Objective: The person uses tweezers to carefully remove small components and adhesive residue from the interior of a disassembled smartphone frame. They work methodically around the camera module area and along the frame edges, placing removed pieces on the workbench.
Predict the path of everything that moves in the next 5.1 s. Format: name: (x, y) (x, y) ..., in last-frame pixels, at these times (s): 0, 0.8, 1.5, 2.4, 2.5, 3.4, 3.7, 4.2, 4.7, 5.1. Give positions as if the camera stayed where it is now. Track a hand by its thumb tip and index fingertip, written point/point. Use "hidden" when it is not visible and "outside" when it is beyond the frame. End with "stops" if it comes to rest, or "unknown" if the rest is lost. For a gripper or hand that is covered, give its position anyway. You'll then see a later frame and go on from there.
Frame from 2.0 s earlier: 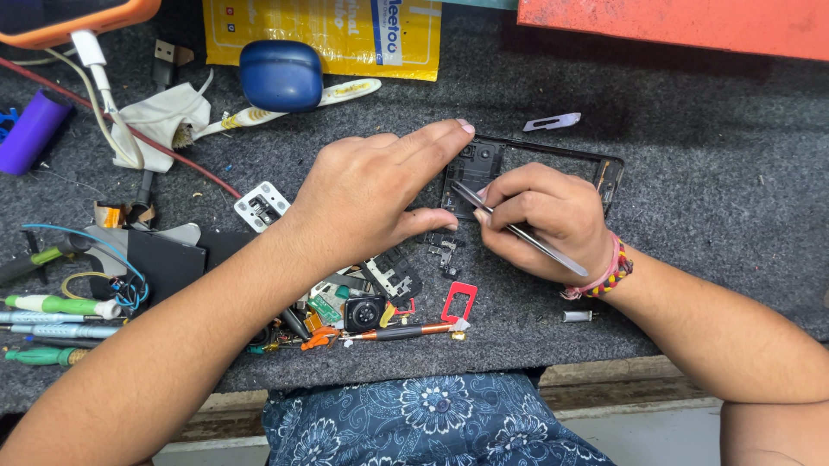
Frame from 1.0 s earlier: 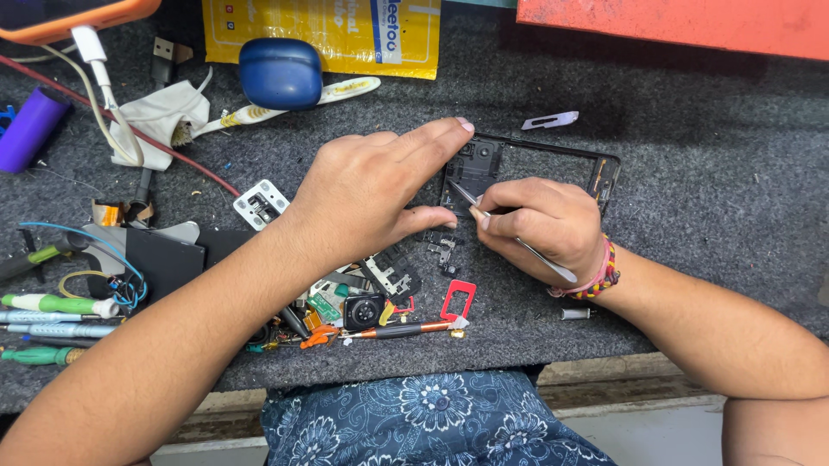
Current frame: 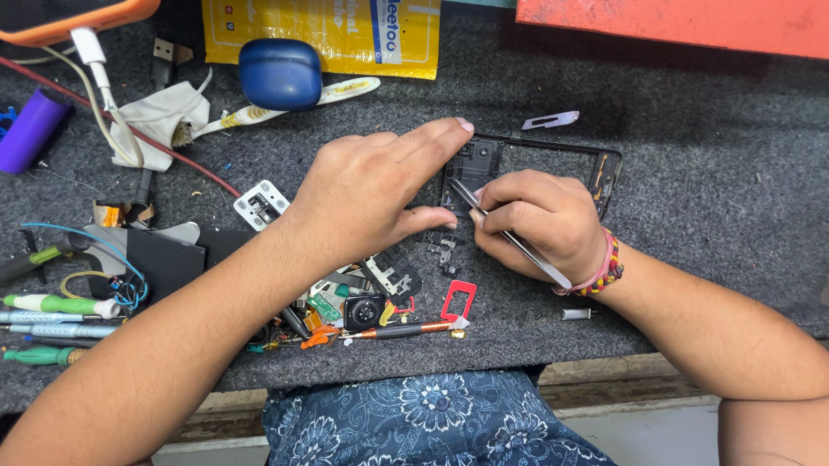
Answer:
metal tweezers: (510, 234) (510, 238) (518, 229) (561, 197) (566, 191) (605, 148) (578, 160) (623, 143) (587, 184) (571, 191)
dark smartphone frame: (527, 188) (526, 187) (528, 186) (511, 209) (513, 207) (543, 232) (528, 246) (506, 258) (511, 232) (502, 232)
left hand: (447, 227)/(461, 126) (445, 227)/(459, 124) (446, 229)/(459, 123) (426, 222)/(476, 126) (422, 217)/(475, 124) (437, 177)/(450, 154) (437, 182)/(451, 158) (436, 198)/(464, 179) (434, 226)/(468, 202) (459, 248)/(460, 205)
right hand: (474, 227)/(489, 221) (471, 230)/(491, 231) (476, 219)/(499, 220) (523, 196)/(546, 188) (528, 188)/(551, 181) (577, 143)/(576, 138) (564, 150)/(554, 152) (607, 127)/(602, 122) (533, 181)/(548, 164) (515, 182)/(529, 168)

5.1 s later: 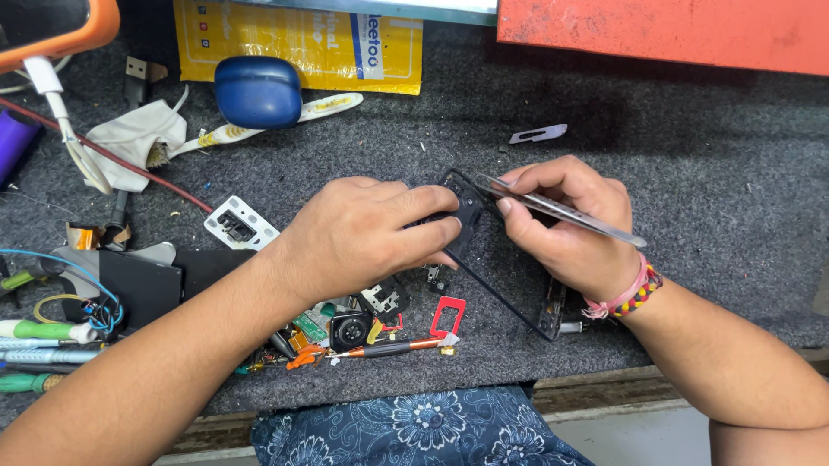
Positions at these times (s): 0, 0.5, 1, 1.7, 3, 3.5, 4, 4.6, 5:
metal tweezers: (562, 211) (542, 215) (531, 215) (531, 208) (544, 199) (529, 213) (535, 204) (537, 216) (535, 213)
left hand: (449, 269)/(449, 227) (448, 276)/(442, 228) (446, 275)/(441, 227) (443, 268)/(439, 226) (427, 272)/(436, 230) stops
right hand: (506, 201)/(520, 187) (488, 203)/(501, 190) (485, 201)/(496, 195) (481, 197)/(492, 191) (493, 197)/(510, 188) (479, 208)/(497, 198) (477, 195)/(498, 191) (485, 200)/(510, 197) (482, 196)/(501, 186)

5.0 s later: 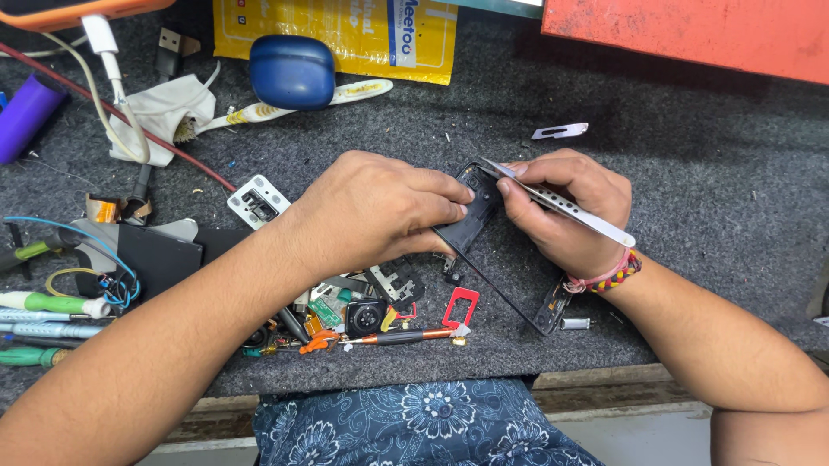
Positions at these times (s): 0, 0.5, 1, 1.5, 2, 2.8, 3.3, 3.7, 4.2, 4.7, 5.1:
metal tweezers: (557, 202) (551, 201) (559, 172) (548, 201) (558, 172) (559, 194) (555, 198) (557, 195) (546, 212) (565, 190) (558, 198)
left hand: (446, 257)/(457, 216) (446, 255)/(456, 217) (442, 253)/(457, 213) (441, 254)/(456, 213) (440, 253)/(454, 213) (433, 216)/(461, 201) (433, 209)/(460, 192) stops
right hand: (504, 184)/(524, 174) (496, 184)/(513, 179) (503, 173)/(517, 165) (496, 183)/(514, 177) (505, 173)/(518, 163) (504, 193)/(510, 173) (502, 193)/(508, 175) (502, 193)/(506, 176) (505, 194)/(500, 187) (506, 182)/(520, 170) (501, 190)/(509, 177)

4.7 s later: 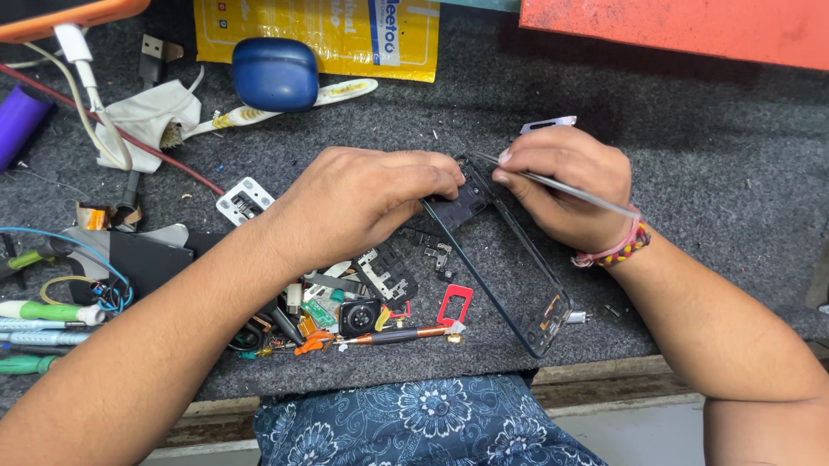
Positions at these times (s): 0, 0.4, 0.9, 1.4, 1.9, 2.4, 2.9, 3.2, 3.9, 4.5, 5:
metal tweezers: (553, 184) (546, 192) (546, 197) (545, 200) (548, 206) (529, 240) (518, 244) (522, 241) (528, 228) (519, 232) (519, 236)
dark smartphone frame: (497, 256) (496, 256) (456, 254) (464, 251) (474, 279) (416, 289) (389, 277) stops
left hand: (422, 207)/(449, 186) (422, 204)/(447, 185) (416, 201)/(437, 168) (431, 235)/(467, 187) (440, 308)/(453, 294) (381, 286)/(394, 281) (417, 259)/(384, 177) (387, 257)/(381, 140) (433, 266)/(414, 181) (432, 269)/(422, 197) (430, 268)/(418, 193)
right hand: (495, 177)/(507, 164) (490, 186)/(496, 172) (491, 187)/(499, 175) (495, 186)/(498, 171) (490, 198)/(498, 183) (476, 245)/(476, 228) (465, 249)/(467, 228) (465, 248)/(468, 228) (474, 238)/(475, 221) (465, 239)/(465, 219) (467, 239)/(467, 222)

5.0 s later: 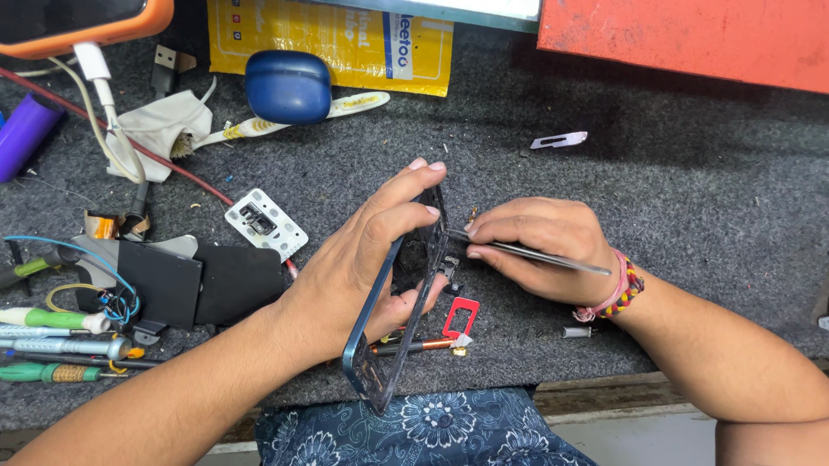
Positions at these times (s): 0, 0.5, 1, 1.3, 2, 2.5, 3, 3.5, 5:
metal tweezers: (528, 252) (515, 273) (514, 274) (516, 274) (534, 259) (528, 251) (517, 277) (519, 278) (504, 260)
right hand: (477, 254)/(477, 238) (474, 259)/(468, 250) (480, 254)/(470, 244) (478, 251)/(471, 243) (478, 257)/(492, 248) (479, 253)/(490, 244) (475, 265)/(480, 257) (479, 263)/(485, 257) (470, 245)/(469, 230)

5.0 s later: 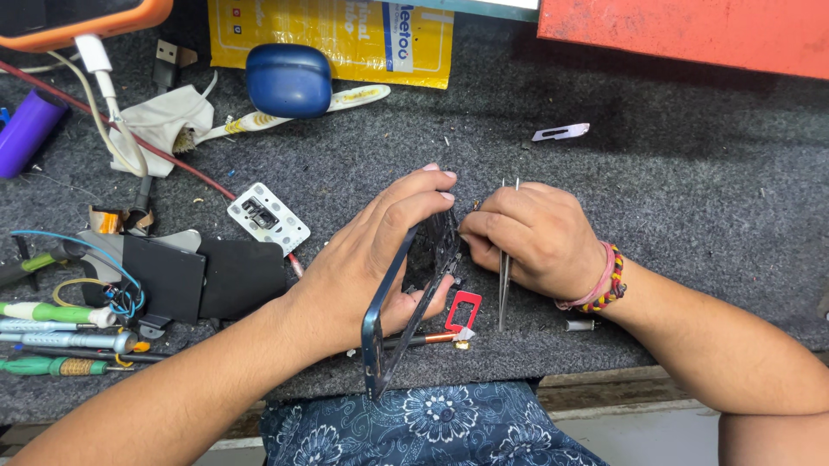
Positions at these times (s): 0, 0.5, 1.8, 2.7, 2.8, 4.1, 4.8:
metal tweezers: (506, 256) (530, 233) (552, 259) (540, 241) (539, 239) (557, 252) (568, 253)
dark smartphone frame: (409, 291) (404, 288) (400, 280) (393, 273) (394, 269) (398, 230) (408, 212)
left hand: (447, 285)/(443, 200) (448, 285)/(439, 194) (457, 292)/(434, 174) (454, 295)/(434, 189) (454, 295)/(435, 184) (439, 308)/(378, 113) (396, 272)/(403, 154)
right hand: (473, 242)/(471, 227) (493, 215)/(491, 200) (500, 255)/(519, 250) (494, 239)/(517, 234) (494, 237)/(515, 230) (507, 253)/(532, 250) (512, 255)/(538, 257)

